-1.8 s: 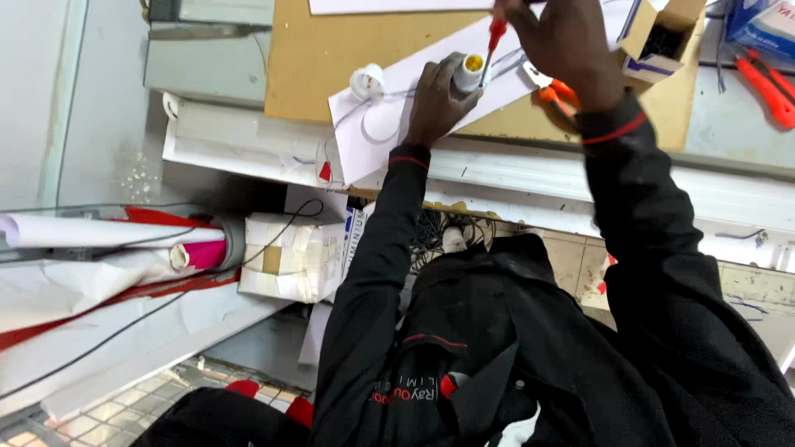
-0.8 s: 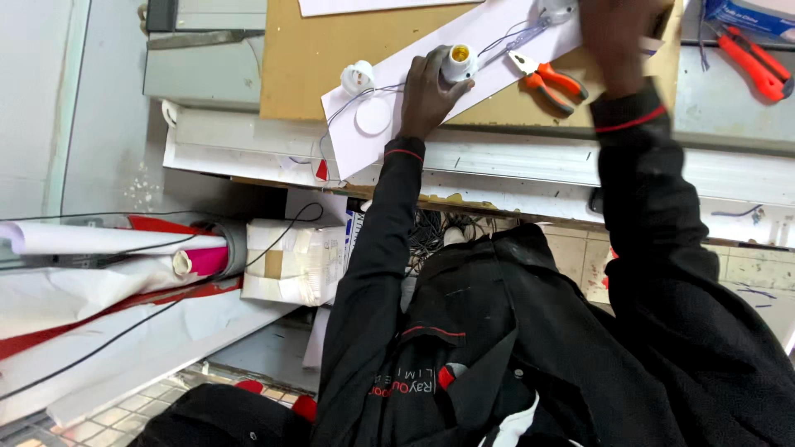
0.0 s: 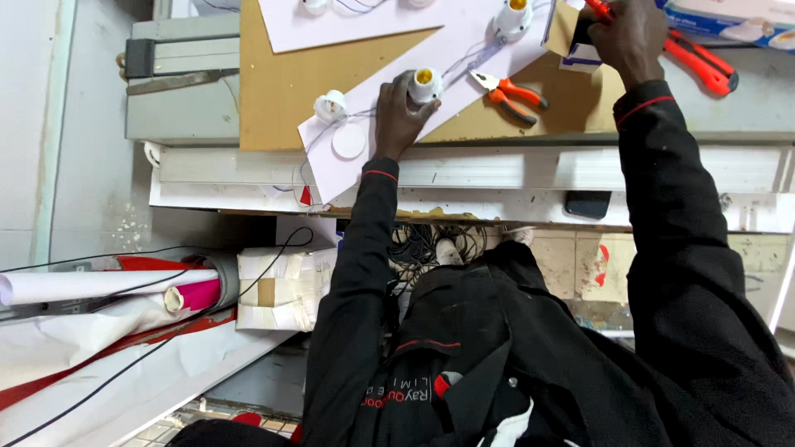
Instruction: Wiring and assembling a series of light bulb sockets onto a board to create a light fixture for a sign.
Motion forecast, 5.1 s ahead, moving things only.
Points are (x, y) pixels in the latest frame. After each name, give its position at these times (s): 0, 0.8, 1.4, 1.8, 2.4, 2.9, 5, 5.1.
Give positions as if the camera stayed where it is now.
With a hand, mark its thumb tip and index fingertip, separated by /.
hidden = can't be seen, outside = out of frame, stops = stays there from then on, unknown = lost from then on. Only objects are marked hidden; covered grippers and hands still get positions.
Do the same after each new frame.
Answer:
red-handled screwdriver: (598, 9) (568, 8) (569, 18) (571, 14) outside (468, 50) outside outside
left hand: (438, 105)/(416, 74) (434, 101)/(413, 71) (434, 100)/(417, 73) (435, 99)/(419, 72) (453, 62)/(451, 41) (454, 77)/(457, 67) (421, 66)/(423, 61) (421, 63)/(427, 58)
right hand: (595, 26)/(605, 21) (572, 20)/(596, 14) (574, 38)/(588, 28) (577, 33)/(593, 30) (540, 12)/(544, 22) (469, 74)/(471, 69) outside outside

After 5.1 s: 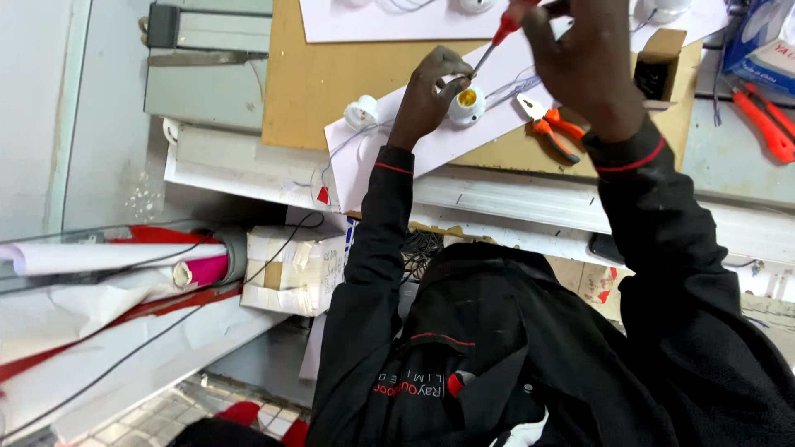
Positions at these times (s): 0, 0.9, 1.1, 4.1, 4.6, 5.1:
red-handled screwdriver: (504, 29) (474, 17) (468, 15) (472, 23) (471, 27) (529, 54)
small black screw: (471, 77) (460, 87) (458, 87) hidden hidden hidden
left hand: (465, 81)/(473, 77) (458, 85)/(461, 89) (451, 88)/(459, 91) (477, 127)/(460, 84) stops
right hand: outside/(535, 0) (436, 15)/outside (447, 7)/outside outside/(484, 5) (473, 2)/(477, 10) unknown

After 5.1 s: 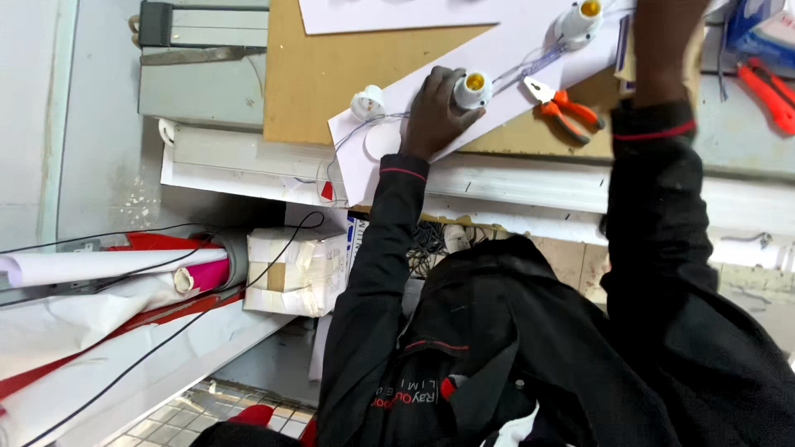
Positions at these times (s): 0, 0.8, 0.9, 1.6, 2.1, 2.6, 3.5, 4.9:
red-handled screwdriver: (529, 42) (612, 79) stops
white bulb socket: (368, 103) (368, 103) (368, 103) (347, 110) (350, 105) (345, 116) (350, 139) (371, 142)
thin blue wire length: (335, 149) (335, 149) (335, 149) (336, 139) (337, 131) (325, 133) (320, 160) (338, 156)
left hand: (481, 112)/(463, 76) (476, 115)/(460, 79) (474, 117)/(460, 82) (358, 111)/(331, 83) (350, 126)/(332, 107) (333, 130)/(327, 142) (339, 152)/(341, 149) (347, 153)/(358, 146)

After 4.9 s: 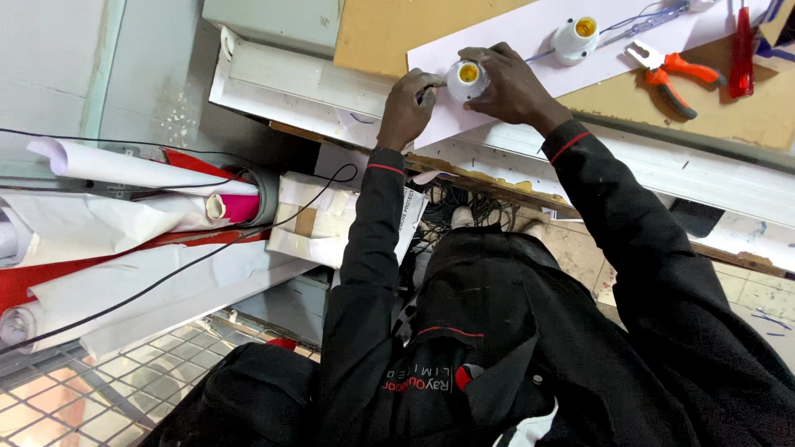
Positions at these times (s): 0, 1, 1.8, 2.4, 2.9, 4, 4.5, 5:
orange-handled pliers: (665, 70) (665, 70) (665, 70) (665, 70) (665, 70) (648, 67) (480, 104) (457, 70)
white bulb socket: (466, 79) (464, 76) (463, 79) (466, 79) (466, 75) (523, 64) stops
thin blue wire length: (426, 91) (437, 85) hidden hidden (437, 87) (464, 72) (454, 53) (448, 46)
left hand: (431, 91)/(444, 85) (438, 89)/(436, 88) (441, 81)/(429, 91) (440, 86)/(435, 91) (439, 88)/(439, 88) (447, 60)/(448, 66) (447, 53)/(446, 59) (441, 50)/(447, 53)
right hand: (465, 108)/(462, 61) (464, 109)/(460, 53) (462, 109)/(463, 48) (460, 110)/(462, 65) (459, 107)/(463, 57) (639, 78)/(657, 74) (468, 123)/(462, 98) (446, 92)/(443, 75)

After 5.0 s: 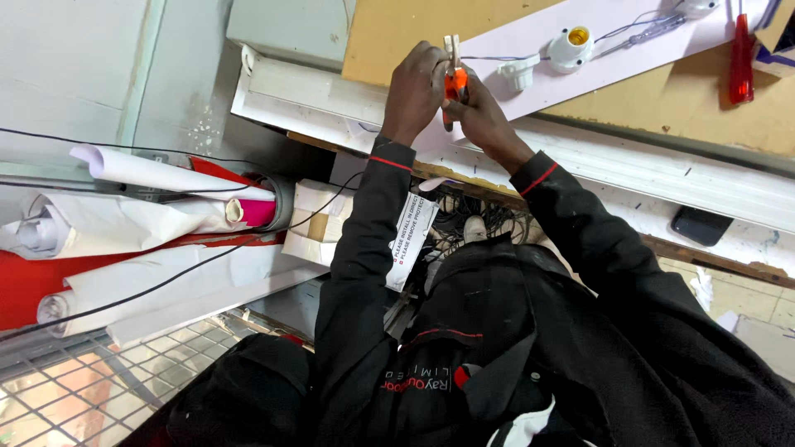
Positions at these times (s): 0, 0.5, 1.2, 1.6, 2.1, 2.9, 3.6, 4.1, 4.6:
orange-handled pliers: (455, 82) (464, 79) (484, 63) (486, 72) (480, 76) (500, 97) (607, 55) (601, 50) (593, 62)
white bulb socket: (517, 75) (517, 75) (517, 75) (517, 75) (517, 75) (517, 75) (543, 76) (561, 69) (563, 70)
thin blue wire length: (442, 60) hidden hidden (371, 57) outside stops
left hand: (441, 63)/(447, 66) (448, 67)/(451, 67) (465, 60)/(476, 62) (339, 23)/(342, 18) unknown
right hand: (445, 102)/(442, 87) (451, 96)/(452, 87) (466, 81)/(465, 76) (470, 81)/(461, 82) (466, 82)/(461, 78) (490, 108)/(475, 104) (577, 66)/(581, 69) (578, 68)/(574, 51) (571, 74)/(571, 58)

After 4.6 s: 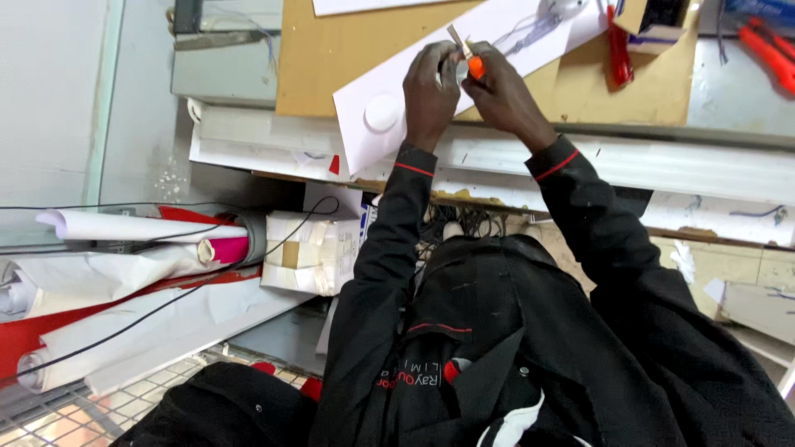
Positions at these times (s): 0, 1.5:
orange-handled pliers: (473, 65) (499, 39)
white bulb socket: (458, 75) (427, 91)
left hand: (451, 52)/(455, 49) (460, 40)/(464, 27)
right hand: (467, 76)/(464, 62) (501, 40)/(497, 29)

